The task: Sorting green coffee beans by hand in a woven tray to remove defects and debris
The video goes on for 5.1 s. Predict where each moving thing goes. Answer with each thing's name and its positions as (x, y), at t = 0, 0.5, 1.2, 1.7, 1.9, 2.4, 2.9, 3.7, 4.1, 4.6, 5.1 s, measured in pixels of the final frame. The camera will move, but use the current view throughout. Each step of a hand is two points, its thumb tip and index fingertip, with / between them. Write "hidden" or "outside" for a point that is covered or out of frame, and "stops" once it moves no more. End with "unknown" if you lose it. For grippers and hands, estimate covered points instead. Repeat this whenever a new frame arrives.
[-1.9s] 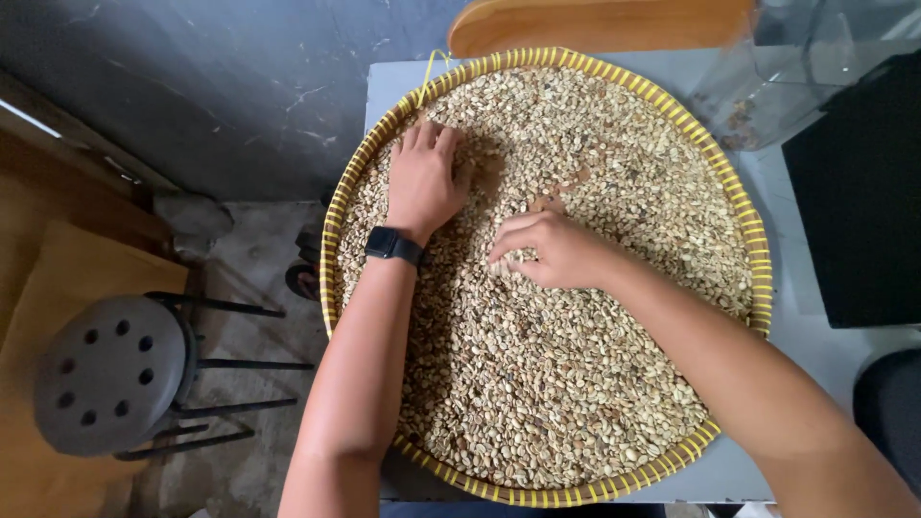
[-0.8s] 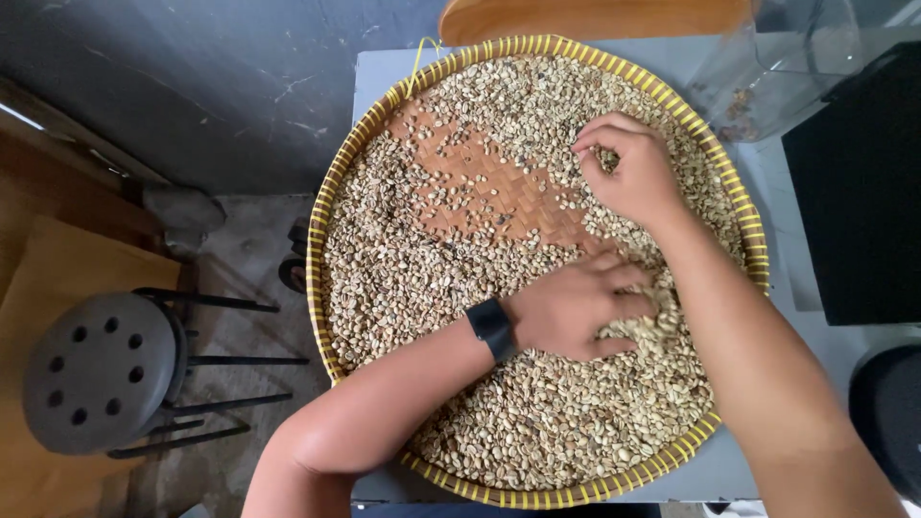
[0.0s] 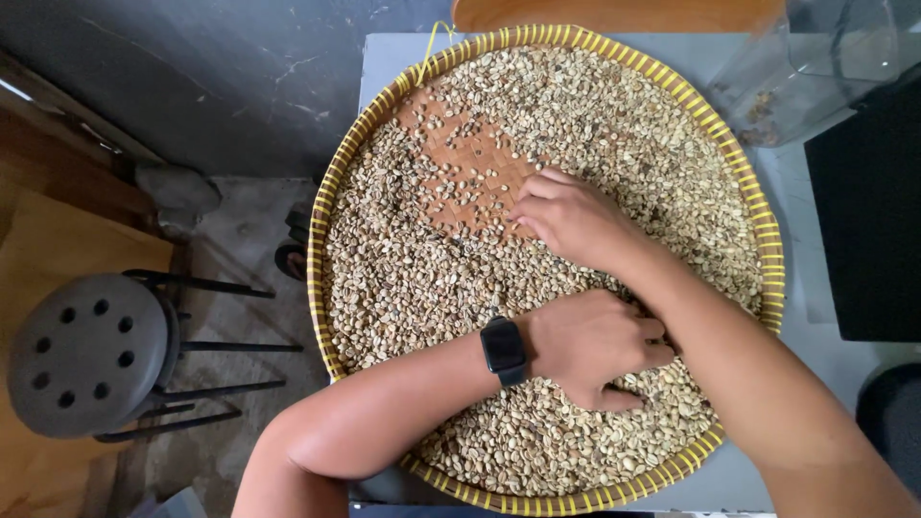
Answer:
defective coffee bean: hidden hidden hidden hidden hidden (514, 210) (517, 211) (818, 63) hidden hidden hidden
right hand: (523, 217)/(517, 223) (511, 219)/(511, 218) (518, 213)/(515, 216) (514, 214)/(517, 214) (515, 215)/(521, 215) (517, 215)/(529, 214) (522, 211)/(532, 219) (842, 66)/(828, 56) (754, 83)/(743, 81) (651, 179)/(646, 171) (645, 173)/(646, 170)

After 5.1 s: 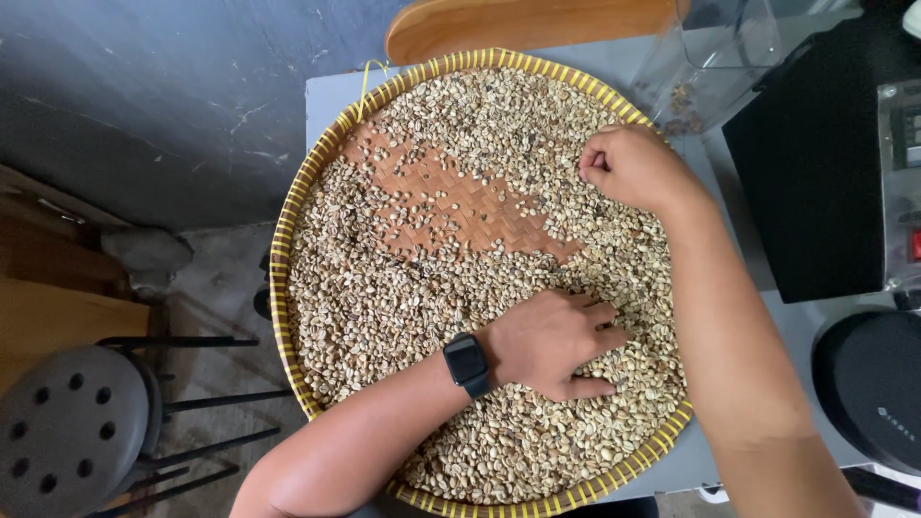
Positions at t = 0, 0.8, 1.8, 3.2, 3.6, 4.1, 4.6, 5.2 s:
defective coffee bean: (583, 173) (575, 175) (643, 82) hidden hidden hidden hidden hidden
defective coffee bean: hidden hidden hidden hidden (529, 183) (611, 99) (714, 59) hidden
right hand: (587, 175)/(587, 173) (587, 182)/(582, 182) (653, 83)/(645, 82) (557, 163)/(552, 162) (539, 191)/(535, 185) (621, 103)/(610, 99) (717, 67)/(708, 61) (536, 187)/(534, 187)

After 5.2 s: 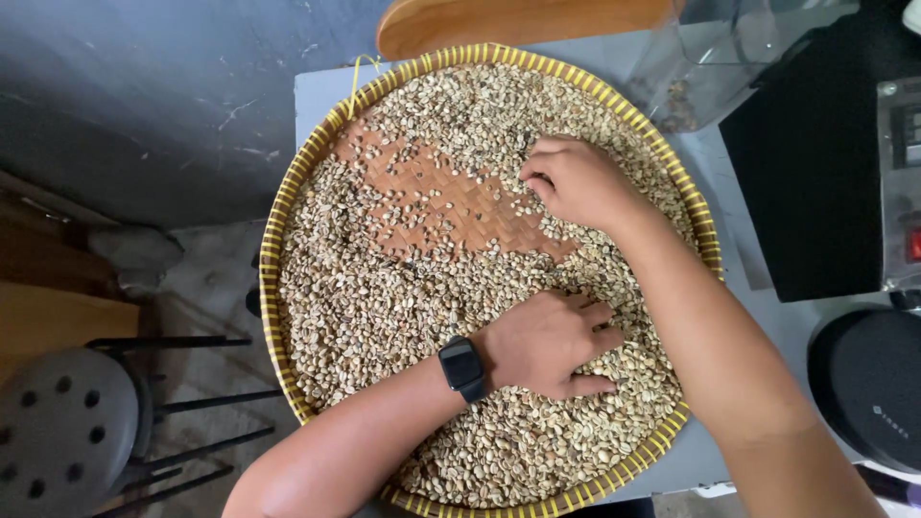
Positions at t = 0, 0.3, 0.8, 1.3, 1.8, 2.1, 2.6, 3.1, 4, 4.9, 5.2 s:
defective coffee bean: hidden (521, 176) (523, 179) (522, 168) (524, 166) (522, 172) (522, 176) (548, 121) (720, 47) hidden hidden
right hand: (533, 183)/(530, 183) (528, 178)/(526, 178) (532, 182)/(530, 181) (532, 172)/(528, 174) (536, 167)/(530, 170) (532, 175)/(528, 177) (527, 182)/(531, 185) (569, 132)/(552, 134) (719, 51)/(705, 67) (559, 201)/(551, 195) (557, 203)/(551, 200)

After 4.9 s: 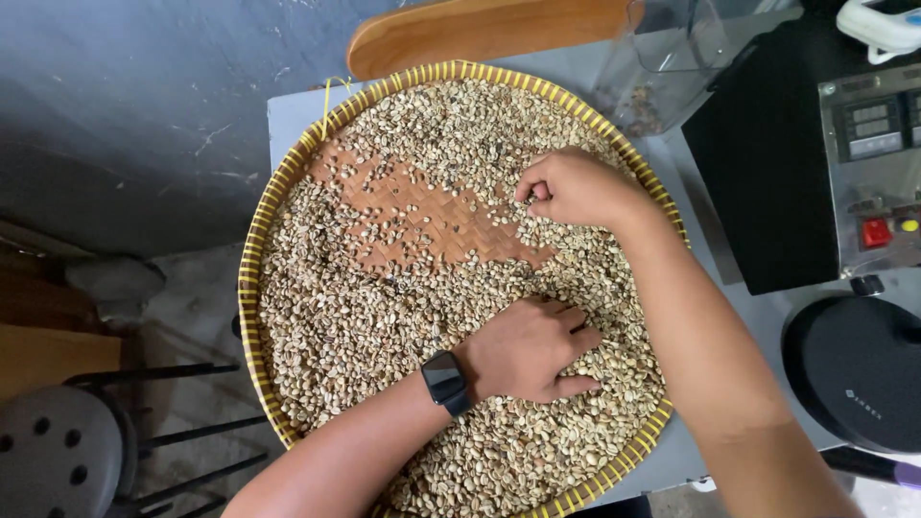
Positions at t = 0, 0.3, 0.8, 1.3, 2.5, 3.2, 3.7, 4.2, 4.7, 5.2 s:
defective coffee bean: hidden (523, 206) (513, 192) (499, 196) (443, 220) (459, 197) (679, 48) (679, 52) hidden hidden
right hand: (535, 210)/(526, 204) (533, 212)/(527, 209) (523, 191)/(519, 199) (503, 199)/(507, 201) (448, 221)/(448, 223) (471, 201)/(467, 203) (686, 55)/(681, 52) (677, 58)/(684, 35) (647, 57)/(655, 76) (633, 55)/(664, 47)

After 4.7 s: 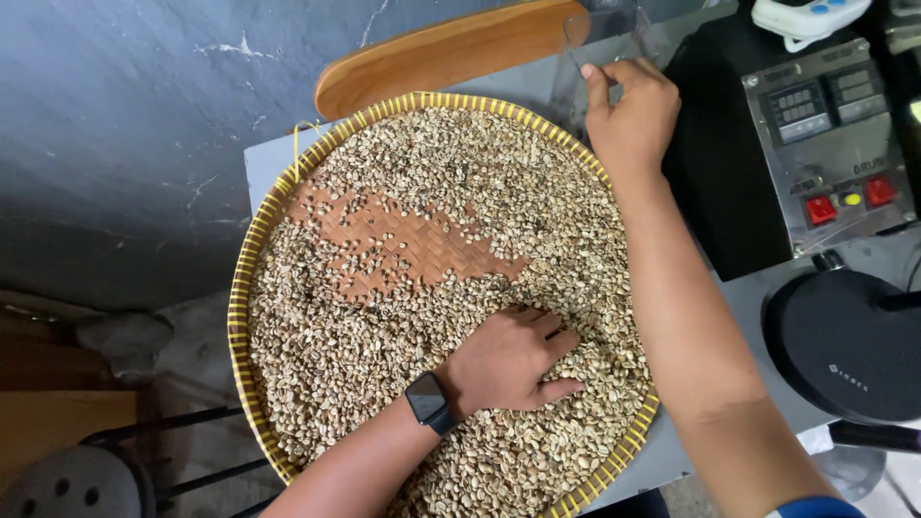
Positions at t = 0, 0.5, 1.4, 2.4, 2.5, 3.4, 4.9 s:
defective coffee bean: hidden hidden (490, 226) (608, 70) (609, 67) hidden hidden
left hand: (584, 385)/(562, 358) (583, 384)/(553, 370) (566, 354)/(552, 348) stops
right hand: (588, 68)/(600, 84) (573, 69)/(600, 57) (501, 230)/(497, 228) (611, 73)/(613, 73) (607, 73)/(608, 82) (582, 81)/(597, 61) (482, 228)/(487, 234)

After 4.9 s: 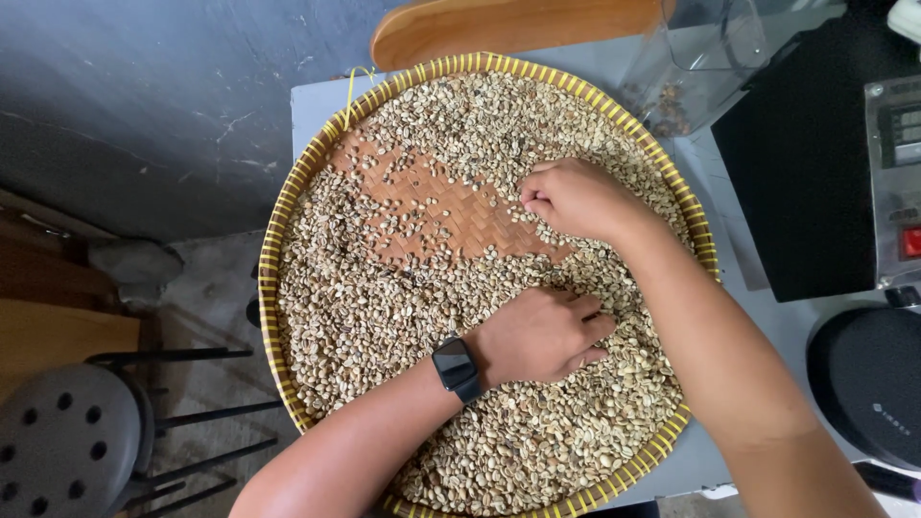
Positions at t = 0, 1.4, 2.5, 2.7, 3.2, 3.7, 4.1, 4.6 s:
defective coffee bean: hidden hidden hidden hidden (587, 220) (580, 222) (564, 208) (515, 196)
left hand: (609, 351)/(595, 338) (608, 361)/(594, 340) (617, 360)/(590, 353) (597, 324)/(598, 312) (568, 302)/(559, 274) (566, 299)/(556, 273) (560, 265)/(545, 243) (531, 204)/(529, 198)
right hand: (533, 208)/(536, 215) (597, 107)/(590, 103) (656, 68)/(653, 59) (609, 108)/(600, 109) (597, 223)/(587, 217) (587, 227)/(585, 225) (570, 214)/(562, 210) (524, 188)/(519, 193)

